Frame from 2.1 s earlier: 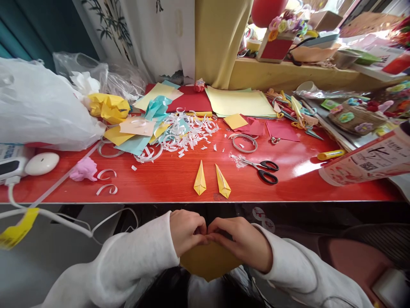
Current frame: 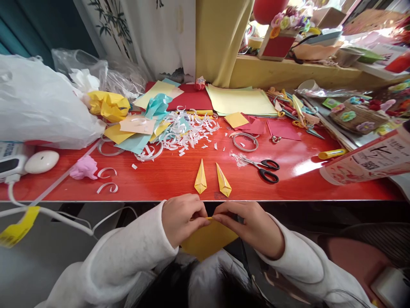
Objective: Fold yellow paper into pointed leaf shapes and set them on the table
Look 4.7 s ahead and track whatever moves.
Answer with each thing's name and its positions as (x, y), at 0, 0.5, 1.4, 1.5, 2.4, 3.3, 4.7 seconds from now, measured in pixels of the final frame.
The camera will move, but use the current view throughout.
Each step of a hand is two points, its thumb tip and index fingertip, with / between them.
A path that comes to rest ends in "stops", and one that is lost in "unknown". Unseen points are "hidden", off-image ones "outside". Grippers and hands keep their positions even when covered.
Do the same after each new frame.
yellow paper sheet rolled into a stick: (208, 238) (209, 235) (211, 231) (211, 229) (211, 233) (212, 228) (210, 236)

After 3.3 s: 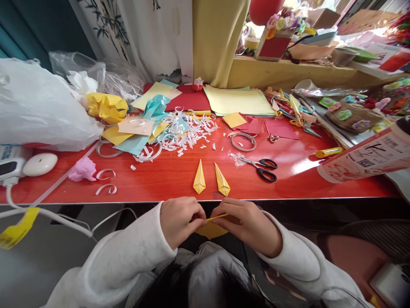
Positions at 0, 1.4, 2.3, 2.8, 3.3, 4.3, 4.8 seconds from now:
yellow paper sheet rolled into a stick: (211, 228) (208, 235) (206, 230) (206, 227) (205, 224) (205, 221) (206, 214)
left hand: (204, 220)/(203, 222) (206, 216)/(205, 221) (204, 216)/(203, 220) (205, 217)/(202, 218) (203, 217)/(202, 221) (203, 213)/(201, 217) (203, 207)/(203, 211)
right hand: (216, 219)/(212, 219) (216, 216)/(210, 216) (213, 218)/(206, 220) (214, 212)/(208, 214) (212, 214)/(206, 216) (212, 214)/(206, 212) (213, 211)/(206, 209)

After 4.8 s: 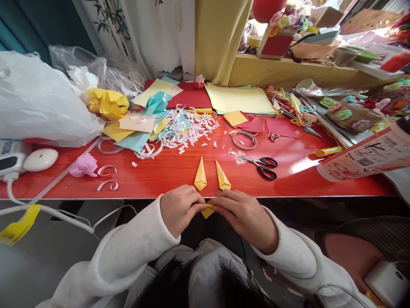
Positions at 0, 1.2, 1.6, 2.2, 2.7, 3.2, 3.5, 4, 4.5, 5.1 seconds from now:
yellow paper sheet rolled into a stick: (208, 210) (251, 179) (270, 126) (257, 84) (253, 90) (249, 92) (257, 90) (247, 95) stops
thin white tape roll: (243, 139) (243, 139) (243, 139) (244, 109) (244, 113) (245, 117) stops
left hand: (205, 203)/(204, 207) (225, 165)/(216, 157) (233, 140)/(238, 138) (243, 109)/(245, 108) (247, 109)/(243, 112) (250, 108)/(251, 115) (252, 82)/(251, 80) (243, 96)/(244, 93) (243, 100)/(244, 95) (244, 103)/(242, 94)
right hand: (215, 207)/(208, 205) (262, 184)/(254, 180) (271, 130)/(265, 132) (260, 92)/(253, 95) (256, 95)/(253, 98) (256, 96)/(249, 102) (262, 94)/(256, 98) (251, 101)/(248, 104) stops

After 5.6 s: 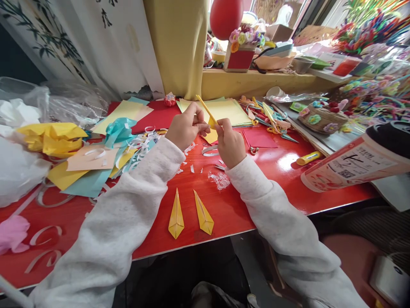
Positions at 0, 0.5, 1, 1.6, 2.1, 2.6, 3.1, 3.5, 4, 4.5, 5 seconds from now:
left hand: (210, 125)/(205, 121) (210, 125)/(212, 118) (206, 119)/(207, 118) (211, 122)/(214, 123) (211, 122)/(214, 123) (214, 124)/(216, 123) (214, 126)/(215, 122) (212, 124)/(210, 111) (211, 124)/(212, 122) (214, 129)/(212, 125) (211, 127)/(212, 125)

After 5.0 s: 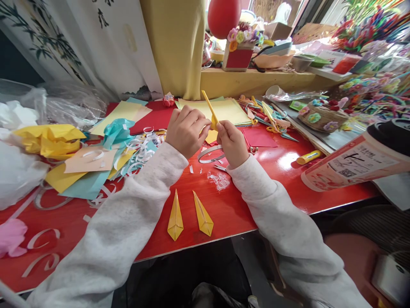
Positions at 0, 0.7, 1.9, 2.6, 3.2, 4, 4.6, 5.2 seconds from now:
yellow paper sheet rolled into a stick: (214, 121) (213, 122) (214, 120) (213, 122) (209, 125) (205, 131) (204, 139) (205, 141)
left hand: (209, 127)/(211, 125) (210, 123)/(207, 125) (209, 124)/(209, 124) (193, 137)/(191, 137) (206, 129)/(206, 129) (189, 128)/(199, 116) (199, 139)/(200, 138) (204, 141)/(202, 142)
right hand: (218, 125)/(214, 131) (218, 125)/(214, 131) (219, 126)/(215, 130) (218, 126)/(214, 131) (214, 129)/(210, 134) (208, 133)/(212, 144) (207, 134)/(203, 148) (206, 145)/(207, 148)

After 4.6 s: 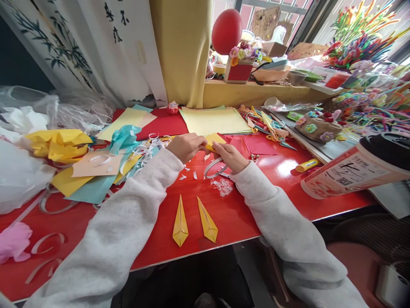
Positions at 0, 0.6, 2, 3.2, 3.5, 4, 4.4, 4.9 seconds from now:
yellow paper sheet rolled into a stick: (209, 146) (210, 148) (207, 151) (213, 144) (211, 154) (213, 162) (215, 160) (218, 165)
left hand: (205, 146)/(205, 145) (209, 149)/(207, 149) (204, 155)/(200, 153) (220, 152)/(210, 155) (213, 136)/(208, 139) (213, 139)/(208, 145) (209, 135)/(212, 143) (213, 137)/(207, 144)
right hand: (213, 142)/(208, 155) (210, 153)/(211, 155) (211, 156)/(212, 150) (217, 140)/(217, 142) (212, 146)/(212, 147) (208, 148)/(208, 154) (209, 149)/(208, 155) (211, 149)/(208, 152)

